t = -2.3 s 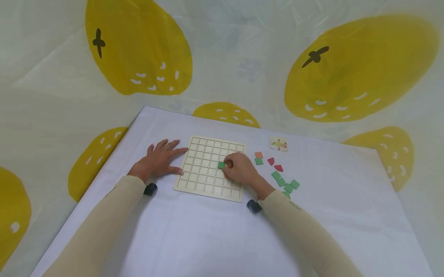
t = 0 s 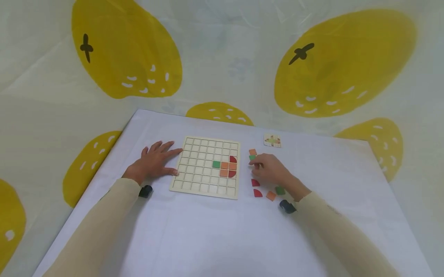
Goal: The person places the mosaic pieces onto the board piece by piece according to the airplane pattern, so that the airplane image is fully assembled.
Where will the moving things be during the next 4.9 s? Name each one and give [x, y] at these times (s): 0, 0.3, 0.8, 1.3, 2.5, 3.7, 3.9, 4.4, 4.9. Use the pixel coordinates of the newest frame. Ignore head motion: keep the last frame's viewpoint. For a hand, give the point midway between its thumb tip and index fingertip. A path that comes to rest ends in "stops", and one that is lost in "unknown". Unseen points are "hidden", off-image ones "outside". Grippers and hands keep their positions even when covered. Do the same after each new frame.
green square tile: [282, 184] [282, 184] [282, 184] [283, 183] [281, 182] [269, 180] [267, 180] [260, 178] [250, 176]
right hand: [255, 169] [266, 172] [281, 179] [287, 182] [286, 184] [275, 182] [273, 182] [266, 181] [255, 179]

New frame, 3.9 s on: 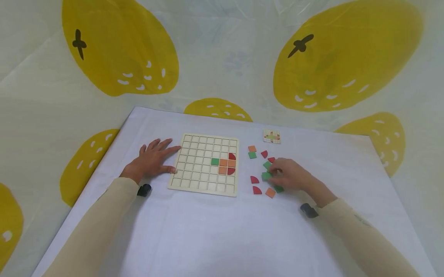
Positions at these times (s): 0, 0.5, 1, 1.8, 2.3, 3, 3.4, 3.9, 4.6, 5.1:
green square tile: [266, 176] [260, 175] [249, 173] [235, 173] [228, 173] [221, 171] [218, 171] [215, 170] stops
right hand: [272, 179] [266, 177] [255, 175] [240, 174] [232, 176] [229, 175] [227, 174] [222, 173] [219, 170] [240, 166]

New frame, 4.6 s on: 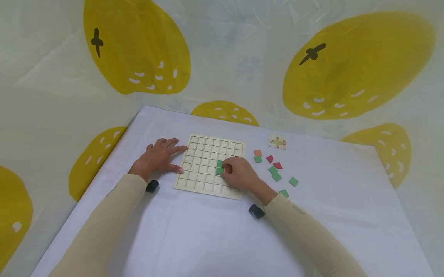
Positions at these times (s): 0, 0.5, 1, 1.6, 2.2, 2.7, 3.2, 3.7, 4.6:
green square tile: [293, 182] [293, 182] [293, 182] [293, 181] [291, 181] [288, 178] [282, 176] [271, 173] [252, 170]
right hand: [225, 172] [246, 169] [283, 172] [296, 181] [295, 181] [294, 180] [287, 178] [276, 175] [256, 172]

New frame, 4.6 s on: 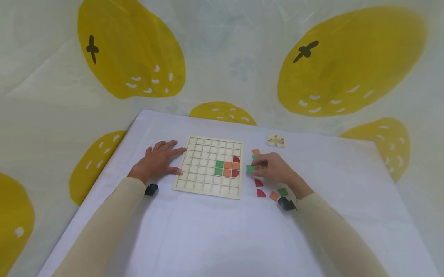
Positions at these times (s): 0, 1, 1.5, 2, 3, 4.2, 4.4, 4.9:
green square tile: [250, 168] [231, 167] [224, 167] [220, 165] [214, 164] stops
right hand: [255, 171] [235, 170] [228, 169] [224, 167] [218, 167] stops

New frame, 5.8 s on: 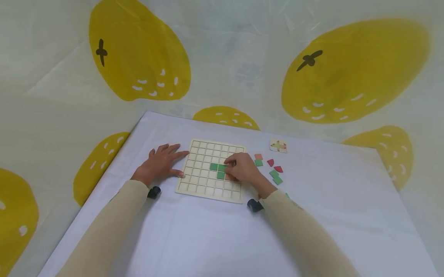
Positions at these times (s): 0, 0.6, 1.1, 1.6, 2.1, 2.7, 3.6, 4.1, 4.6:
green square tile: [285, 197] [285, 197] [284, 197] [284, 198] [282, 197] [273, 193] [255, 185] [247, 180] [237, 177]
right hand: [228, 167] [262, 178] [288, 196] [289, 199] [287, 200] [278, 195] [259, 187] [251, 183] [242, 180]

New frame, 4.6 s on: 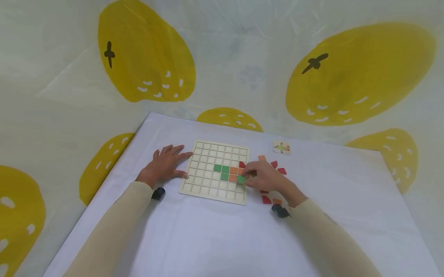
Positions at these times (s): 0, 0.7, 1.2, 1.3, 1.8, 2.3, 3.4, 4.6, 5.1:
green square tile: [241, 179] [227, 177] [219, 176] [218, 175] [213, 171] [211, 167] stops
right hand: [245, 182] [232, 178] [223, 177] [221, 176] [218, 173] [215, 169] [215, 168] [275, 176] [286, 182]

